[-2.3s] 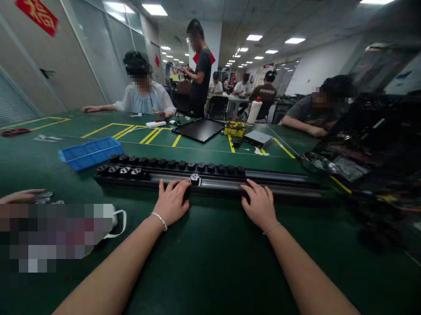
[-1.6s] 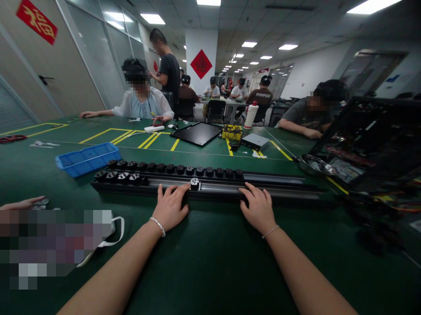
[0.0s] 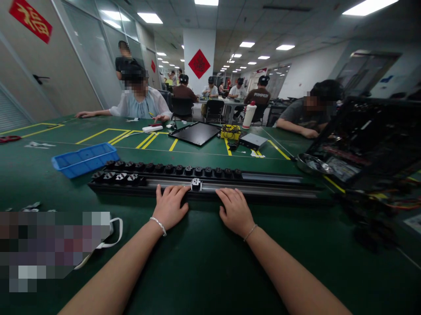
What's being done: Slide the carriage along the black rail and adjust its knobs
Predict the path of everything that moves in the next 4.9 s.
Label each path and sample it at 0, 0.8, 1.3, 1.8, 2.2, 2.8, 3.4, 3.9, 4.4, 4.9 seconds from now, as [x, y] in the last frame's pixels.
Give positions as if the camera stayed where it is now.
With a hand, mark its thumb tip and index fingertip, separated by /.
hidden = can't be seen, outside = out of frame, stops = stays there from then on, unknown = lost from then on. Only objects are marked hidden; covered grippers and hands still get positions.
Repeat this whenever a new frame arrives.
right hand: [223, 207]/[216, 191] [208, 204]/[202, 189] [209, 203]/[203, 190] [209, 204]/[203, 190] [209, 203]/[203, 190] [210, 203]/[204, 190] [211, 202]/[204, 190] [210, 203]/[205, 190] stops

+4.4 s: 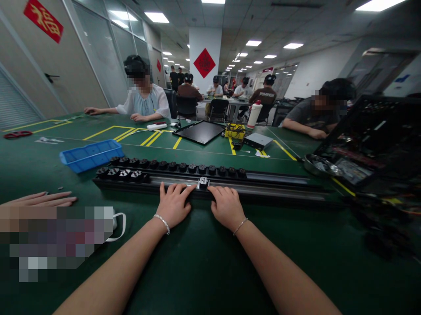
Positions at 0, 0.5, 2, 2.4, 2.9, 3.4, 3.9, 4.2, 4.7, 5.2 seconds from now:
black knobbed rail carriage: [203, 183] [206, 184] [208, 184] [209, 184] [209, 184] [210, 184] [212, 184] stops
right hand: [214, 201]/[209, 189] [215, 200]/[210, 189] [217, 200]/[213, 191] [220, 199]/[214, 192] [219, 199]/[212, 190] [219, 199]/[212, 191] [220, 198]/[215, 195] [220, 198]/[216, 196] stops

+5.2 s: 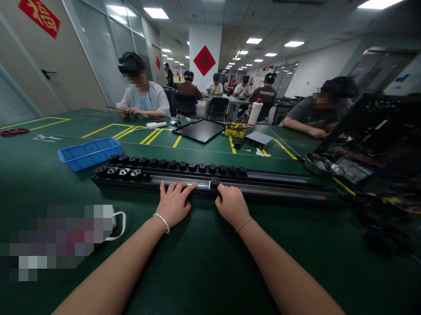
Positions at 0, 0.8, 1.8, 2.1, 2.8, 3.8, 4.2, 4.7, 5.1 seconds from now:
black knobbed rail carriage: [214, 184] [215, 183] [218, 183] [218, 184] [219, 184] [222, 184] stops
right hand: [221, 197]/[219, 196] [219, 196]/[217, 194] [218, 196]/[220, 194] [218, 196]/[221, 194] [219, 196]/[222, 195] [220, 196]/[224, 194] [220, 196]/[225, 194] stops

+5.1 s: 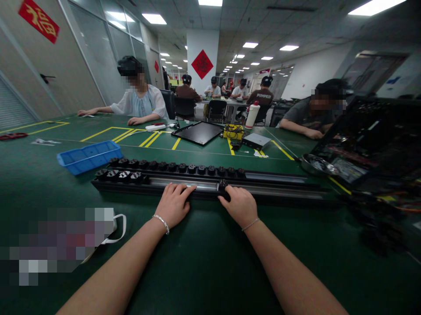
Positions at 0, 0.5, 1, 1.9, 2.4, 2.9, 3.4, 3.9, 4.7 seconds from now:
right hand: [221, 196]/[227, 195] [222, 196]/[227, 194] [222, 196]/[227, 196] [224, 196]/[229, 195] [224, 196]/[230, 195] [226, 194]/[232, 192] [225, 187]/[228, 181] stops

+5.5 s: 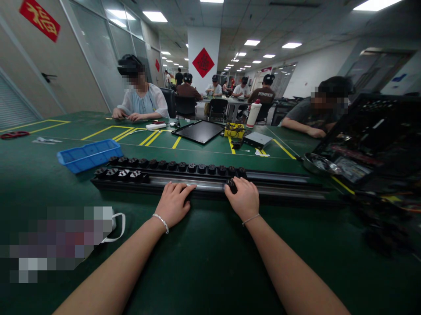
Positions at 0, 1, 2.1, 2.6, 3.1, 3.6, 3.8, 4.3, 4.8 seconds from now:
left hand: [187, 201]/[195, 185] [187, 201]/[195, 185] [187, 201]/[195, 185] [187, 201]/[195, 186] [193, 196]/[194, 182] [216, 186]/[214, 177] stops

